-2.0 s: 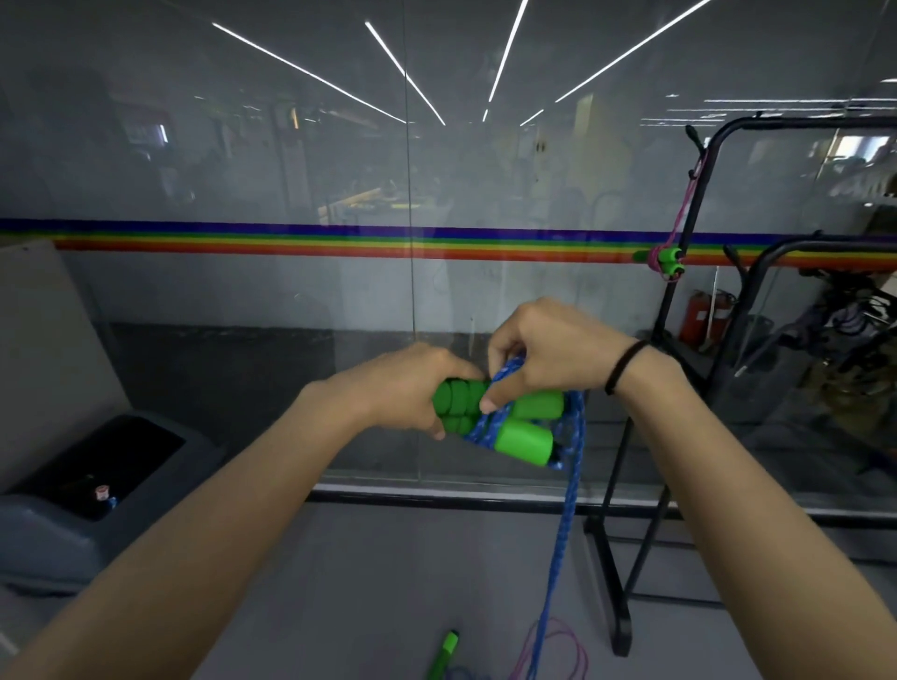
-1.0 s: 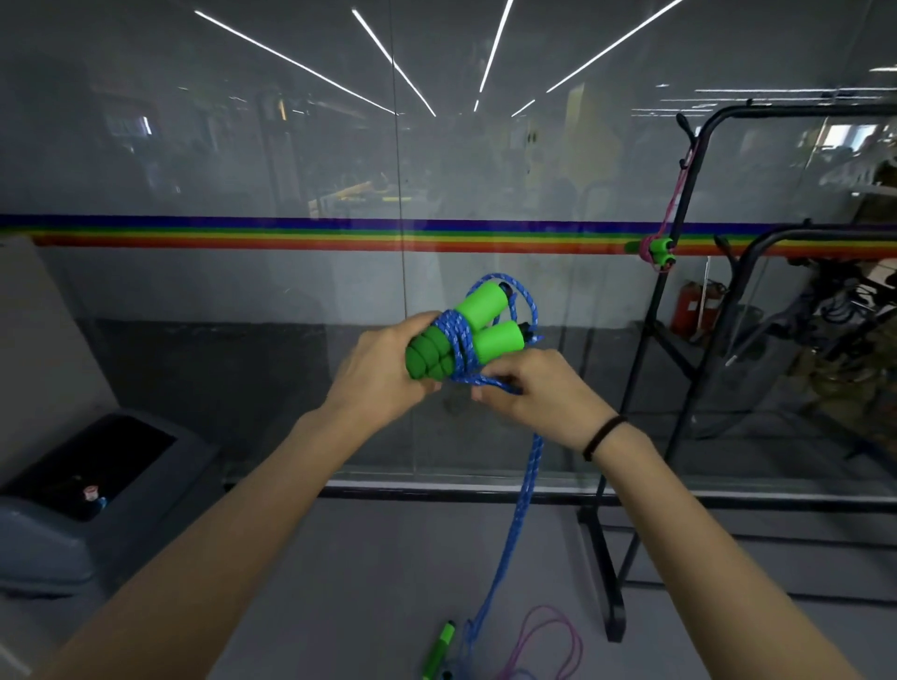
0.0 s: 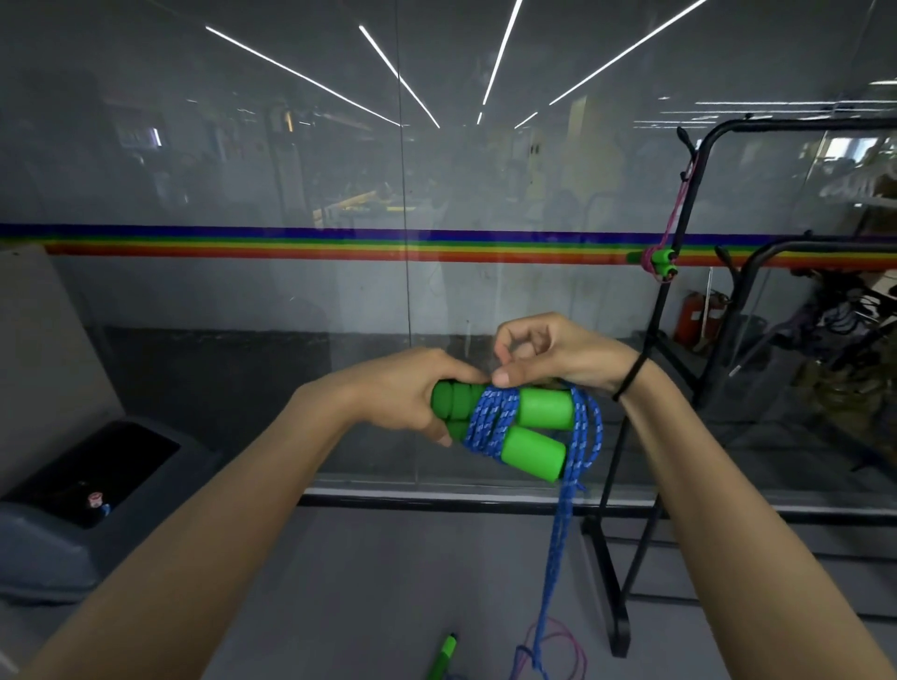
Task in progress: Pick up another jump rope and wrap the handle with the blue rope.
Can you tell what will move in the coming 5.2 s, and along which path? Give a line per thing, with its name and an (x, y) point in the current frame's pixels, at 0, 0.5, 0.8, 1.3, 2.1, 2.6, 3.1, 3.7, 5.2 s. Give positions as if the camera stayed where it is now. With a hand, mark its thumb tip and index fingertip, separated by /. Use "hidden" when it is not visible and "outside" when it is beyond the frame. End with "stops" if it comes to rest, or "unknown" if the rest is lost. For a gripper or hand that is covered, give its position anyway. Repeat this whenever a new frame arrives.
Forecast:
blue jump rope with green handles: (496, 423) (485, 413) (485, 341) (475, 345) (487, 434) (511, 318) (476, 337) (462, 422) (458, 444)
second blue jump rope with green handles: (444, 659) (444, 659) (494, 659) (499, 634) (545, 651) (515, 616) (509, 621) (492, 594) (497, 511)
left hand: (452, 445)/(487, 410) (439, 439)/(492, 394) (461, 399)/(484, 340) (452, 388)/(464, 305) (440, 477)/(496, 430) (510, 390)/(517, 309) (473, 408)/(478, 317) (445, 485)/(460, 391) (497, 505)/(456, 435)
right hand: (494, 384)/(507, 369) (506, 369)/(507, 364) (488, 368)/(501, 390) (490, 399)/(502, 408) (514, 379)/(518, 393) (527, 393)/(513, 418) (493, 555)/(507, 576) (541, 420)/(545, 437) (546, 303)/(543, 339)

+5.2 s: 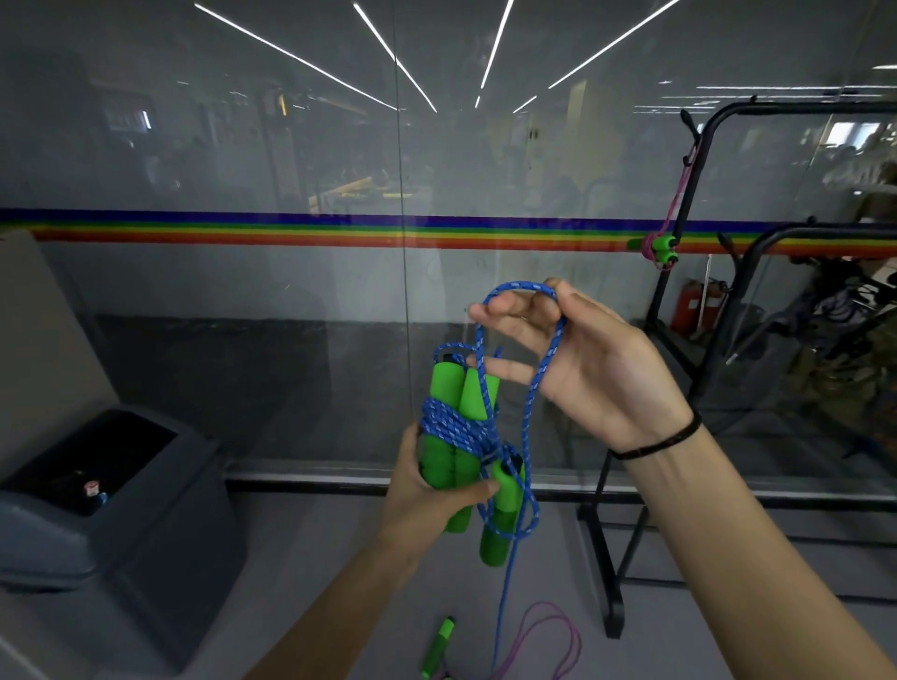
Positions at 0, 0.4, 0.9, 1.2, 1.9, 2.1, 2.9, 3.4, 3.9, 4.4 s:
blue jump rope with green handles: (457, 432) (460, 423) (479, 452) (449, 477) (409, 405) (429, 403) (458, 474) (481, 491) (458, 405) (446, 404)
second blue jump rope with green handles: (503, 505) (513, 529) (495, 523) (531, 506) (447, 640) stops
left hand: (497, 493)/(455, 423) (500, 470)/(467, 418) (481, 523)/(475, 445) (449, 534)/(434, 463) (426, 468)/(408, 401) (443, 464)/(428, 397) (430, 502)/(439, 472) (452, 541)/(460, 495) (450, 455)/(456, 403) (427, 429)/(482, 392)
right hand: (550, 287)/(546, 325) (499, 319)/(496, 356) (574, 263)/(560, 303) (617, 270)/(582, 286) (476, 473)/(464, 484) (457, 429)/(401, 461) (437, 464)/(452, 455) (465, 437)/(458, 434) (480, 380)/(473, 390) (486, 367)/(485, 378)

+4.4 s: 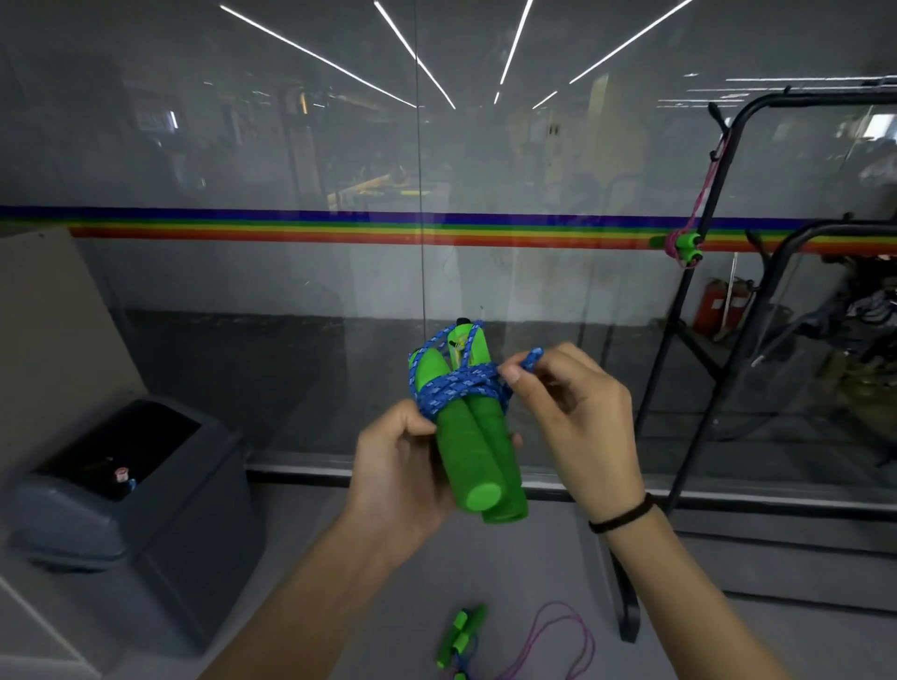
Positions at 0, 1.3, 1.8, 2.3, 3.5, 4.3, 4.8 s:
blue jump rope with green handles: (465, 400) (466, 414) (474, 414) (471, 413) (461, 433) (472, 478) (461, 527)
left hand: (447, 424)/(502, 388) (480, 411)/(500, 411) (493, 401)/(504, 401) (491, 404)/(499, 406) (499, 451)/(489, 433) (489, 492)/(512, 479) (479, 589)/(503, 542)
right hand: (506, 364)/(505, 375) (493, 407)/(493, 401) (497, 402)/(493, 387) (501, 399)/(511, 393) (502, 393)/(508, 376) (498, 336)/(506, 329) (495, 348)/(502, 343)

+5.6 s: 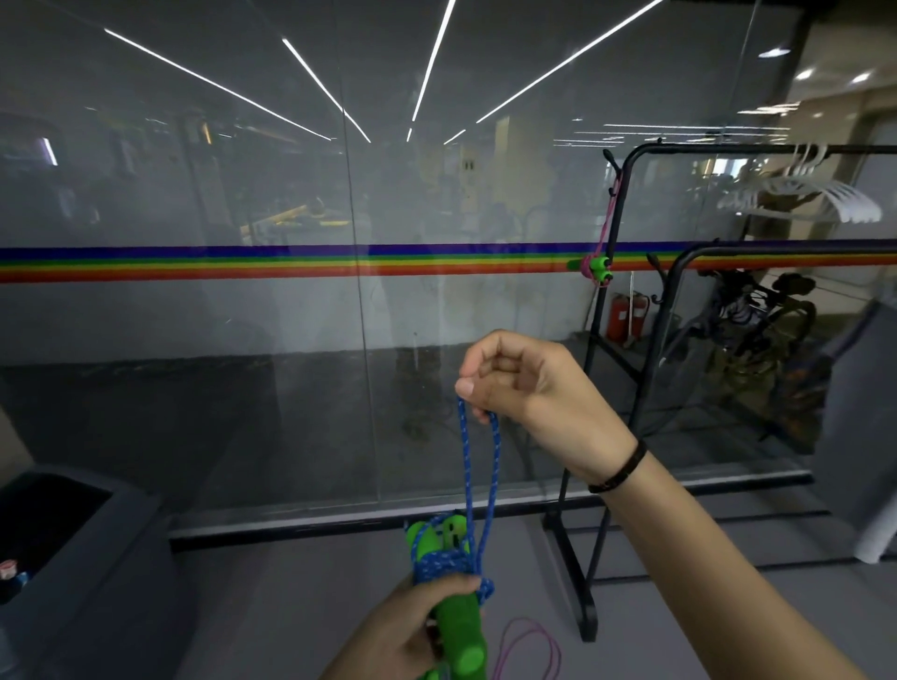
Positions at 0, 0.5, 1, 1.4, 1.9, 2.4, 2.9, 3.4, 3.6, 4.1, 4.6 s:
blue jump rope with green handles: (448, 572) (505, 581) (525, 547) (427, 449) (441, 455) (452, 466) (438, 467) (433, 489) (432, 502) stops
right hand: (455, 386)/(465, 381) (428, 401)/(434, 394) (515, 394)/(520, 392) (538, 416)/(547, 419) (476, 451)/(470, 429) (464, 438)/(465, 422) (458, 453)/(451, 444) (465, 507)/(464, 475) (467, 509)/(458, 472) (438, 475)/(429, 469) (448, 480)/(443, 479)

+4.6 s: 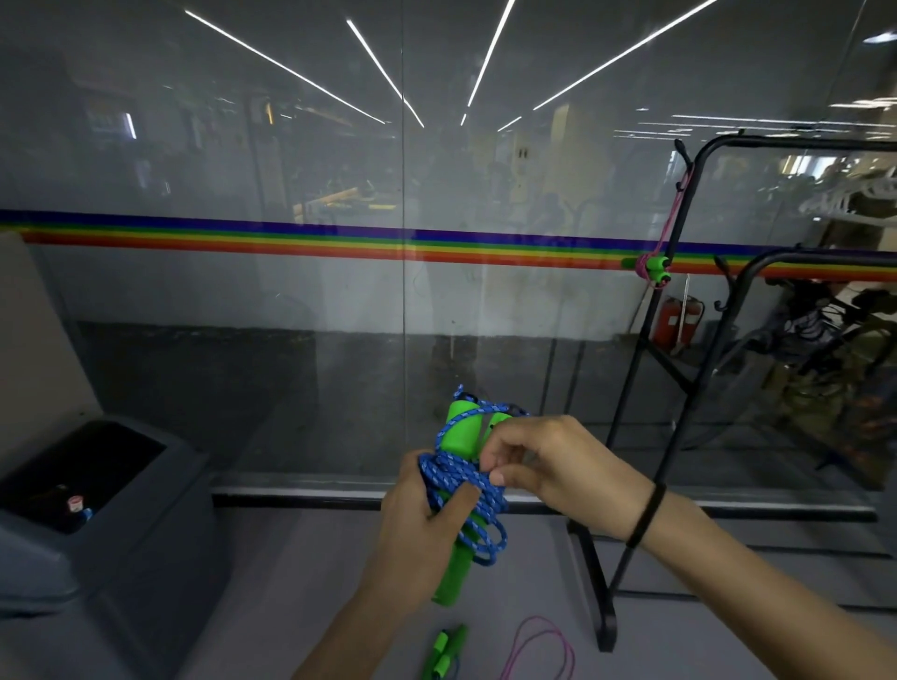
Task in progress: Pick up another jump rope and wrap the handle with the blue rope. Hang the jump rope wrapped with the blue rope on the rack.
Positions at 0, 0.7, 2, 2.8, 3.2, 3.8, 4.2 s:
blue jump rope with green handles: (464, 488) (442, 466) (572, 445) (559, 335) (569, 267) (659, 238) (664, 238)
left hand: (472, 480)/(460, 469) (435, 454)/(463, 454) (567, 379)/(574, 364) (562, 281)/(563, 276) (577, 219)/(575, 216) (661, 189)/(667, 187) (676, 192)/(681, 186)
right hand: (486, 474)/(481, 473) (536, 372)/(533, 383) (563, 357)/(557, 353) (563, 280)/(566, 277) (583, 221)/(582, 220) (669, 186)/(670, 188) (688, 183)/(689, 184)

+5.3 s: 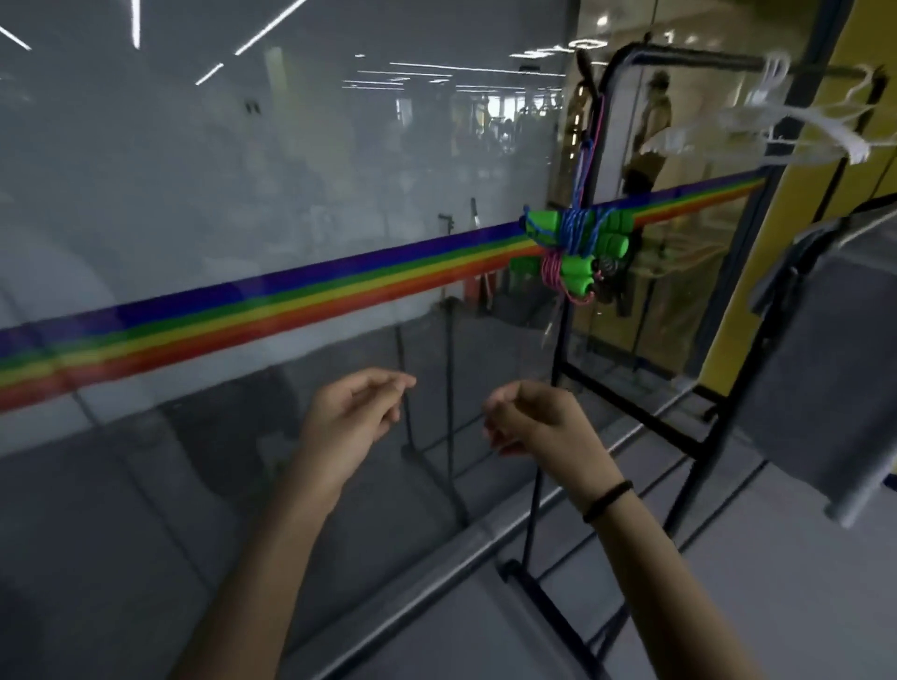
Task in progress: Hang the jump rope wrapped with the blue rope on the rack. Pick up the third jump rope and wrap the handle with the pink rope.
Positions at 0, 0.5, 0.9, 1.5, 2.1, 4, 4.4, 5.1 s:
left hand: (398, 379)/(417, 382) outside unknown
right hand: (489, 403)/(487, 417) outside unknown

